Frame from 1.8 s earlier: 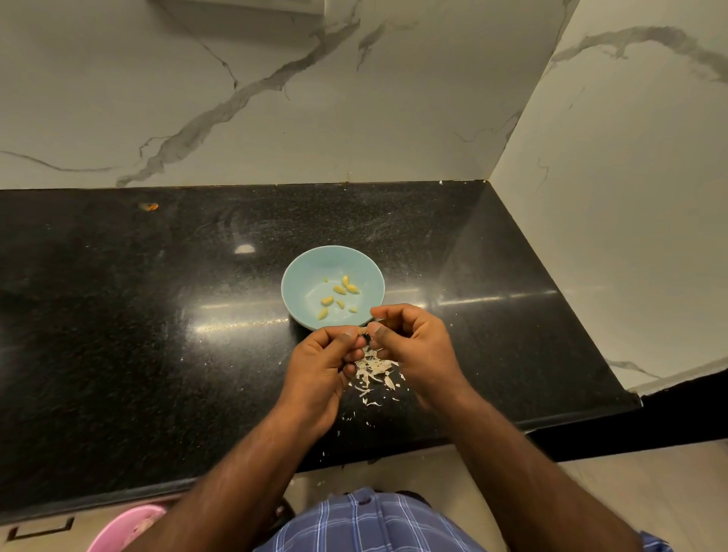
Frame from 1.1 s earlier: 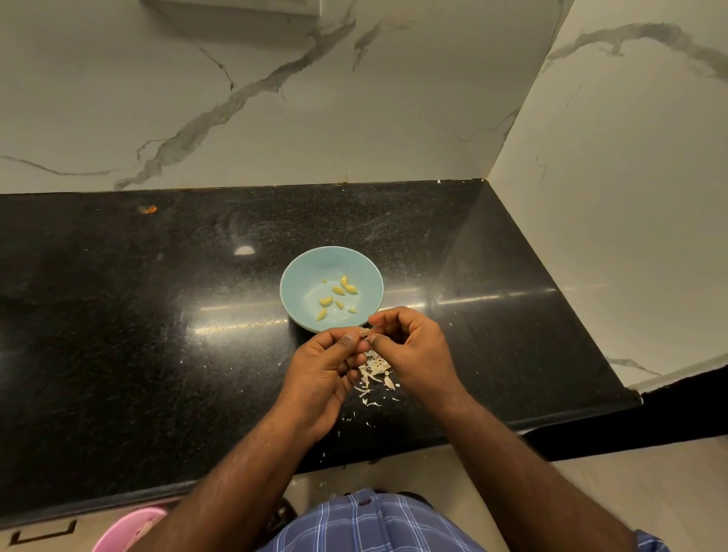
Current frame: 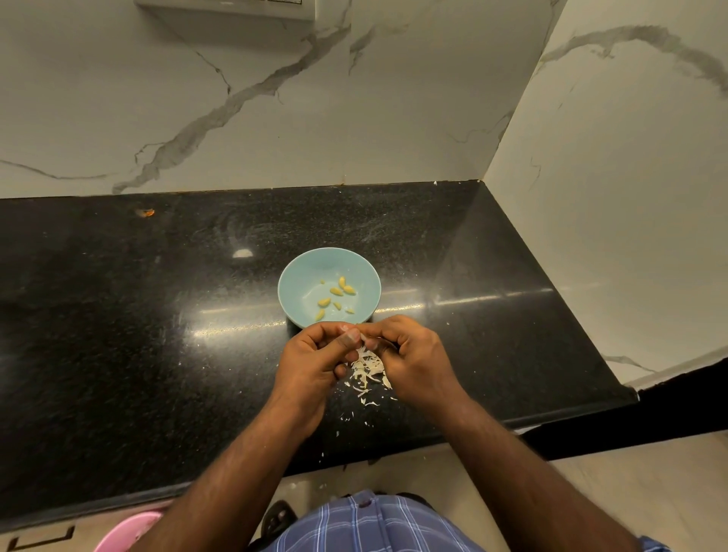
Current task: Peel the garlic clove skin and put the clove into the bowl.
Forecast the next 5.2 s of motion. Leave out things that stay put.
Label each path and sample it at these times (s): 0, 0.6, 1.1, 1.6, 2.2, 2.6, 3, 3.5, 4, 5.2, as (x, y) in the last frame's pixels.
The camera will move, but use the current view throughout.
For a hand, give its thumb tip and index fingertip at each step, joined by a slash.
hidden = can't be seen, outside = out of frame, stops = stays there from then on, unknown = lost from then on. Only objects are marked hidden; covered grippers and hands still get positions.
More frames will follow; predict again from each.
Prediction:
left hand: (358, 335)/(357, 333) (363, 343)/(364, 335) (361, 344)/(364, 339) (357, 346)/(361, 339) (358, 345)/(365, 347) (356, 345)/(363, 346) (356, 348)/(362, 340) (358, 349)/(361, 347) (366, 346)/(368, 342) (361, 348)/(366, 349)
right hand: (370, 340)/(358, 326) (366, 338)/(365, 337) (369, 342)/(367, 343) (365, 345)/(366, 349) (371, 342)/(368, 342) (372, 339)/(368, 342) (370, 350)/(364, 347) (377, 331)/(374, 332) (375, 343)/(383, 332) (375, 344)/(381, 336)

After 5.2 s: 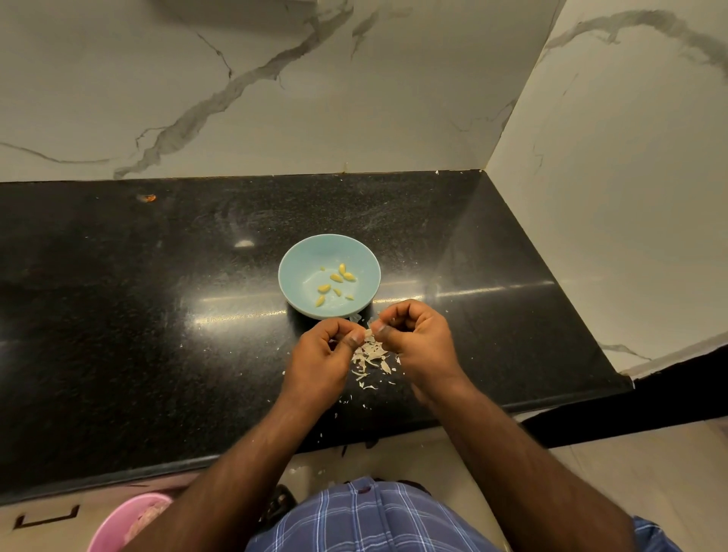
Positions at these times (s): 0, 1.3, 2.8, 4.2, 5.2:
small garlic clove: (363, 332) (353, 343) (342, 274) (314, 285) (314, 285)
garlic clove: hidden hidden (292, 367) (294, 358) (351, 346)
left hand: (359, 331)/(365, 332) (348, 342)/(347, 335) (282, 357)/(285, 347) (289, 354)/(292, 354) (346, 346)/(346, 339)
right hand: (374, 328)/(380, 320) (382, 319)/(375, 320) (339, 278)/(341, 274) (300, 366)/(297, 350) (355, 346)/(354, 340)

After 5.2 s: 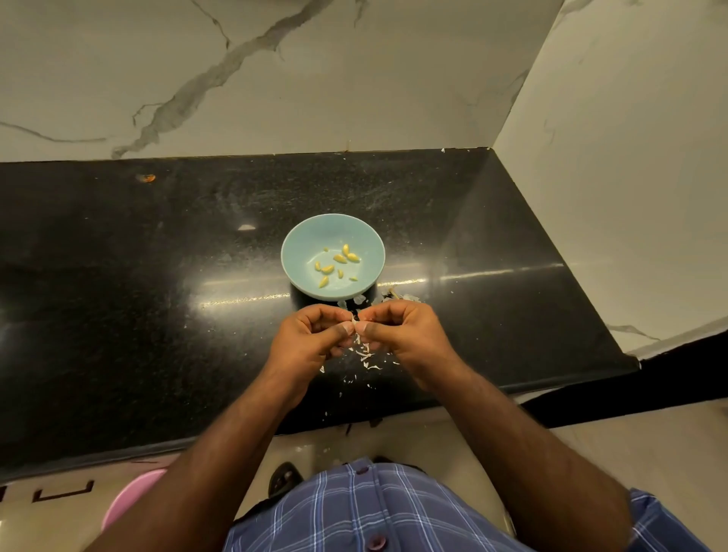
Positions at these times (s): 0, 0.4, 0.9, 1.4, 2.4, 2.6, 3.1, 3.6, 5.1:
garlic clove: (356, 326) (367, 323) (370, 315) (368, 312) (364, 304) (362, 309) stops
left hand: (351, 326)/(351, 319) (365, 318)/(365, 317) (363, 312)/(364, 309) (364, 313)/(365, 308) (360, 302)/(365, 303) (356, 304)/(359, 304) (354, 308)/(357, 303) (350, 310)/(357, 304) (362, 314)/(365, 307)
right hand: (360, 326)/(359, 320) (371, 322)/(367, 321) (378, 306)/(375, 310) (368, 316)/(362, 306) (369, 302)/(365, 301) (380, 305)/(375, 307) (382, 308)/(377, 303) (380, 314)/(378, 310) (369, 314)/(369, 313)

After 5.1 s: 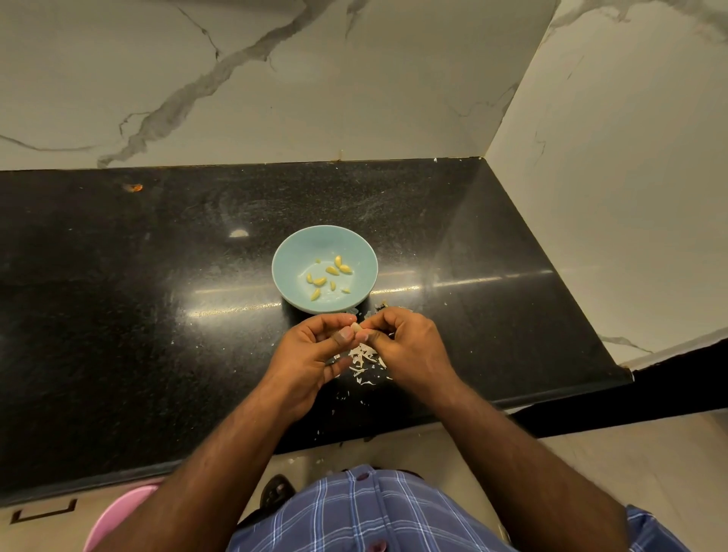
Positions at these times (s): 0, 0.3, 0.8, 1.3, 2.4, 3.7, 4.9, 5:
garlic clove: (356, 329) (359, 325) (355, 329) (316, 329) (358, 333) (371, 326) stops
left hand: (354, 331)/(357, 322) (357, 329)/(361, 321) (345, 327)/(352, 321) (312, 328)/(318, 320) (352, 332)/(358, 326) (316, 338)/(325, 335) (363, 334)/(359, 329) (359, 333)/(359, 330)
right hand: (361, 330)/(361, 329) (358, 328)/(360, 332) (365, 326)/(366, 326) (326, 359)/(317, 360) (359, 341)/(361, 340) (375, 328)/(367, 322) (364, 329)/(371, 318) (363, 331)/(370, 318)

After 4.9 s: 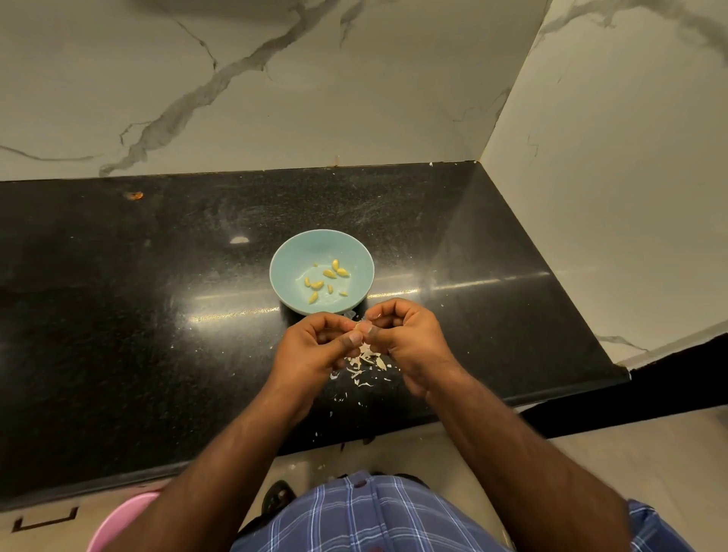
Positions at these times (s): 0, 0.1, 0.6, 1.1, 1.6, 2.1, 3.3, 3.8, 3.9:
left hand: (359, 335)/(355, 330) (355, 334)/(355, 331) (349, 336)/(354, 330) (351, 339)/(356, 335) (344, 335)/(351, 333) (341, 330)/(355, 340) (348, 325)/(355, 338) (350, 340)/(355, 337) (352, 337)/(353, 340)
right hand: (360, 331)/(367, 320) (359, 332)/(366, 319) (367, 324)/(362, 310) (358, 337)/(361, 327) (372, 329)/(366, 319) (372, 324)/(363, 313) (358, 325)/(353, 326) (370, 329)/(369, 324) (369, 331)/(371, 327)

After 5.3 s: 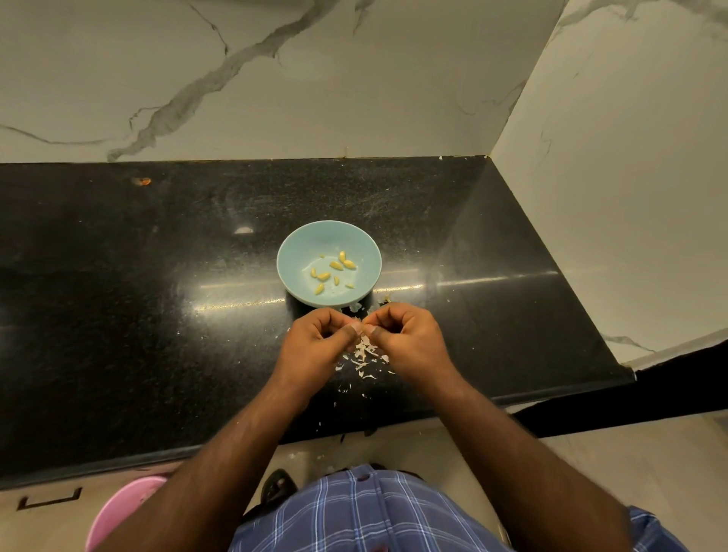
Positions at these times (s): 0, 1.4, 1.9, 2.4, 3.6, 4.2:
right hand: (365, 328)/(363, 327) (368, 329)/(373, 315) (369, 320)/(368, 313) (373, 330)/(374, 316) (370, 317)/(363, 305) (363, 319)/(364, 303)

